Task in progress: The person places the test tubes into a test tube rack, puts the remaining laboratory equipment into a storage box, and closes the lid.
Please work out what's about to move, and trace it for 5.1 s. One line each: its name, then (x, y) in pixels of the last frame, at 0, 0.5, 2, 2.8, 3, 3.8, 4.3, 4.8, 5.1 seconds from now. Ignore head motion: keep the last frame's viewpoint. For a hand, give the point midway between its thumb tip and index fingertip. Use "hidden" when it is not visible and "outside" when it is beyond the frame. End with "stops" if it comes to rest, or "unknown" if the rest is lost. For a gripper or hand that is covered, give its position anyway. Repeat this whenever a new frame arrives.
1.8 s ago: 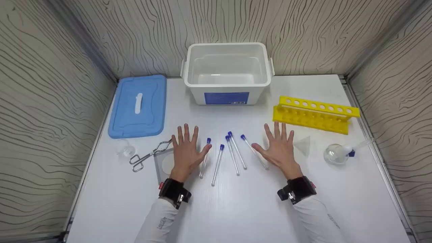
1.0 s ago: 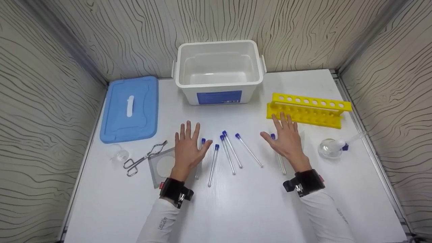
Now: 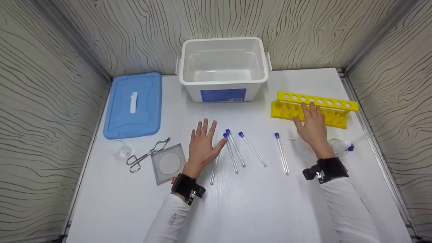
yellow test tube rack: (313, 110) (313, 110) (298, 112) (287, 115) (286, 115) (270, 116) (258, 116) (247, 117) (246, 117)
left hand: (226, 136) (235, 136) (268, 140) (265, 127) (263, 128) (247, 125) (235, 127) (224, 129) (226, 126)
right hand: (304, 116) (311, 113) (302, 119) (291, 122) (290, 123) (274, 123) (262, 124) (252, 125) (262, 118)

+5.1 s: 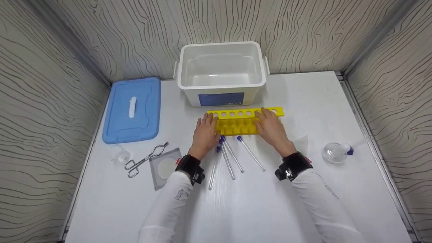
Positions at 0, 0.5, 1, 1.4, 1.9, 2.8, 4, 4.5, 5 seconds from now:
yellow test tube rack: (244, 121) (244, 121) (242, 122) (236, 121) (229, 123) (222, 126) (230, 128) stops
left hand: (224, 130) (232, 127) (229, 127) (224, 126) (217, 127) (210, 131) (216, 132) unknown
right hand: (261, 122) (275, 120) (273, 121) (268, 121) (261, 121) (253, 125) (261, 125) (258, 120) (259, 120)

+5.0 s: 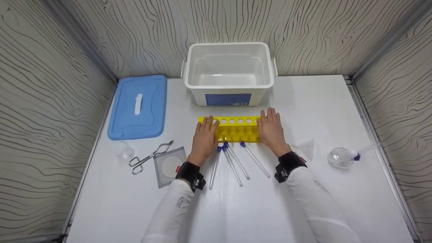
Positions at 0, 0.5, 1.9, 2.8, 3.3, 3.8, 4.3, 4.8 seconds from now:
blue-capped test tube: (206, 163) (206, 163) (207, 162) (204, 151) (204, 136) (203, 118) (207, 111) (206, 112)
left hand: (222, 134) (215, 133) (216, 157) (213, 148) (212, 133) (210, 116) (213, 109) (213, 111)

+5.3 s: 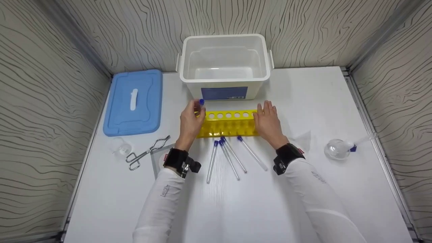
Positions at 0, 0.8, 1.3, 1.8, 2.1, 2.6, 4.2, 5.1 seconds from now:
left hand: (209, 111) (209, 116) (208, 116) (203, 118) (203, 125) (213, 143) (220, 153) (222, 146)

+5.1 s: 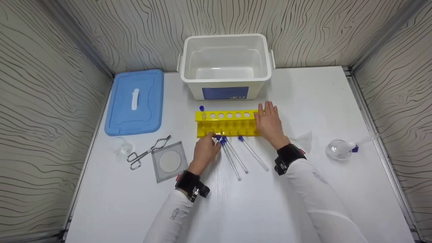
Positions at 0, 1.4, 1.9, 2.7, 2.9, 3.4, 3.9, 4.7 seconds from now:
blue-capped test tube: (213, 155) (211, 119) (211, 109) (212, 113) (212, 115) (212, 118) stops
left hand: (223, 146) (220, 114) (218, 107) (219, 111) (220, 112) (219, 116) (218, 116) (200, 120)

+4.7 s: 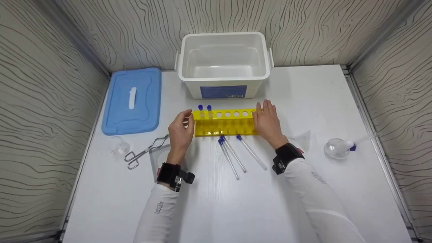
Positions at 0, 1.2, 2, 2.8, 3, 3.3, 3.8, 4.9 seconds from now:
blue-capped test tube: hidden hidden hidden (282, 153) (282, 153) (282, 153) (283, 152) (278, 121)
left hand: (198, 119) (207, 139) (209, 142) unknown
right hand: (261, 114) (261, 114) (262, 115) (280, 132) (282, 138) (284, 142) (284, 145) (285, 115)

